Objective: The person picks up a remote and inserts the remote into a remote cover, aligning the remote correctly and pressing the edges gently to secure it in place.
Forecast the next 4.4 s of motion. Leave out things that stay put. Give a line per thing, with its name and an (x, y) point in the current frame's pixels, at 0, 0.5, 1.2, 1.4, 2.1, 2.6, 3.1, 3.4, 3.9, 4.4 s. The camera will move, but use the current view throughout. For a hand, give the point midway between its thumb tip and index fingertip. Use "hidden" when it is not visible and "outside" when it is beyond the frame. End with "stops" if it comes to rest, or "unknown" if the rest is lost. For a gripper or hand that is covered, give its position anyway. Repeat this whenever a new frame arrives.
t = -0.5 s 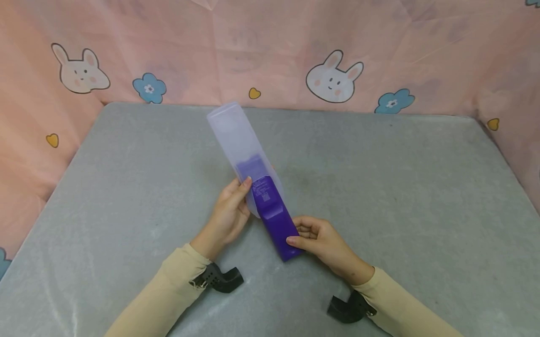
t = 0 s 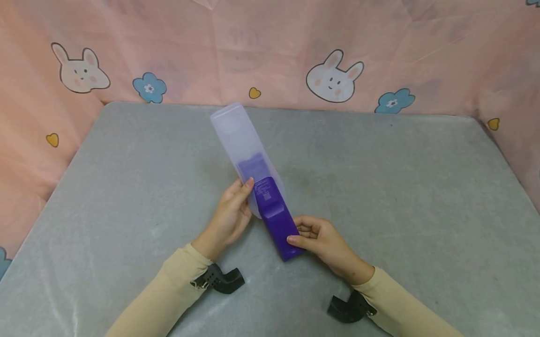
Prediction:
translucent silicone remote cover: (248, 160) (249, 161) (252, 162) (251, 163) (251, 162) (254, 164) (256, 166) (254, 168) (250, 172) (246, 166)
left hand: (265, 174) (265, 175) (269, 178) (269, 178) (270, 179) (272, 181) (273, 182) (269, 180) (264, 174) (262, 170)

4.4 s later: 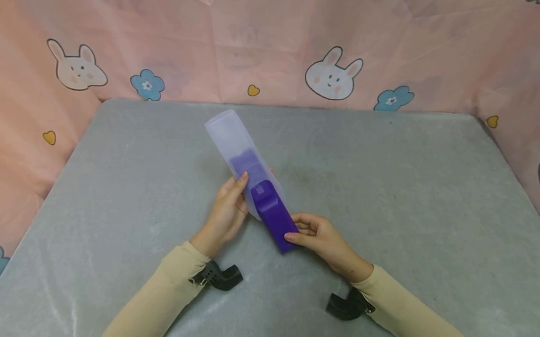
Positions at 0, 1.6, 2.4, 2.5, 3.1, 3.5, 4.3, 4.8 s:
translucent silicone remote cover: (245, 165) (247, 166) (250, 167) (251, 167) (253, 168) stops
left hand: (261, 169) (266, 173) (269, 174) (270, 174) (273, 177) (275, 179) (266, 183) (270, 182)

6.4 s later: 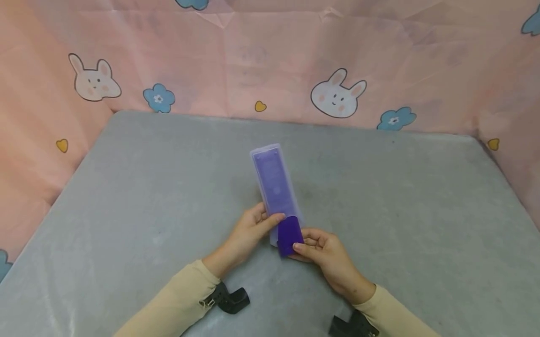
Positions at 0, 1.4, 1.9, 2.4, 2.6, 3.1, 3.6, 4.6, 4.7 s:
translucent silicone remote cover: (276, 195) (271, 198) (270, 200) (268, 199) (267, 200) (270, 205) (273, 208) stops
left hand: (292, 210) (285, 202) (285, 202) (279, 199) (277, 197) (278, 200) (280, 200) (288, 207) (288, 207)
right hand: (297, 240) (296, 242) (295, 244) (298, 238) (304, 236) (307, 234) (307, 235) (312, 234) (312, 234)

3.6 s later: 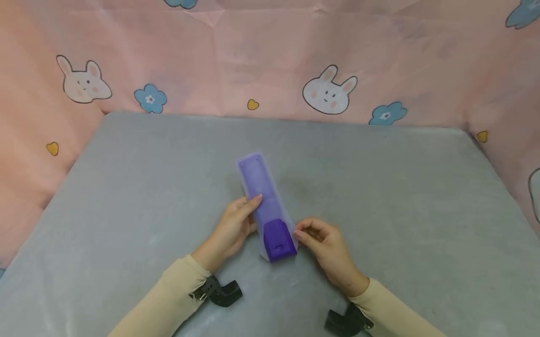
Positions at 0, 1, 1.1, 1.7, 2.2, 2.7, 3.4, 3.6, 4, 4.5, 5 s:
purple remote control: (267, 208) (271, 206) (272, 207) (272, 207) (275, 212) (276, 212) (271, 209) (268, 206) (257, 195) stops
translucent silicone remote cover: (267, 206) (269, 205) (270, 206) (270, 206) (273, 209) (274, 210) (271, 209) (268, 206) (257, 195) (260, 196) (260, 200)
left hand: (274, 198) (281, 204) (282, 204) (282, 204) (284, 207) (285, 208) (281, 205) (278, 202) (266, 192) stops

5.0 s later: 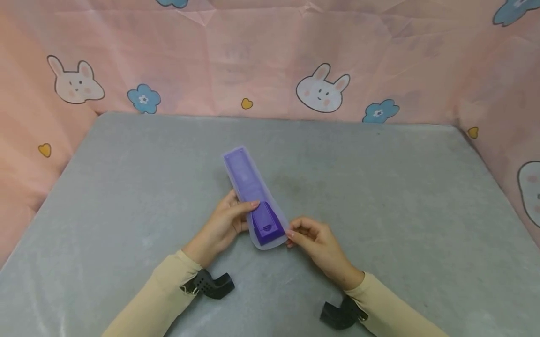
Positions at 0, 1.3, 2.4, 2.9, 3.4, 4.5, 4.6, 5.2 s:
purple remote control: (254, 197) (260, 199) (276, 209) (289, 196) stops
translucent silicone remote cover: (255, 198) (261, 202) (277, 212) (289, 198) stops
left hand: (263, 194) (271, 201) (286, 215) (286, 219) (283, 218) (277, 223) (277, 227) (283, 225)
right hand: (294, 233) (289, 241) (284, 235) (295, 223) (296, 222) (297, 222) (296, 222) (300, 216)

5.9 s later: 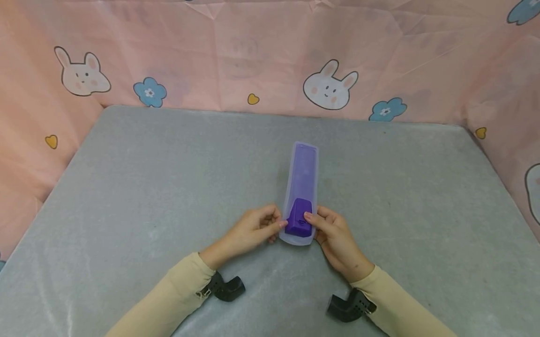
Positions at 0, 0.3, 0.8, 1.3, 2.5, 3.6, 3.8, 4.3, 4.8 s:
purple remote control: (302, 191) (301, 191) (299, 192) (301, 191) (296, 191) (287, 191) (287, 190) (280, 193) (281, 191)
translucent silicone remote cover: (301, 194) (301, 194) (299, 195) (300, 194) (296, 195) (286, 195) (287, 195) (281, 198) (281, 196)
left hand: (290, 226) (291, 225) (291, 225) (292, 232) (296, 232) (295, 230) (295, 231) (292, 242) (293, 234)
right hand: (310, 209) (310, 210) (308, 211) (311, 208) (305, 212) stops

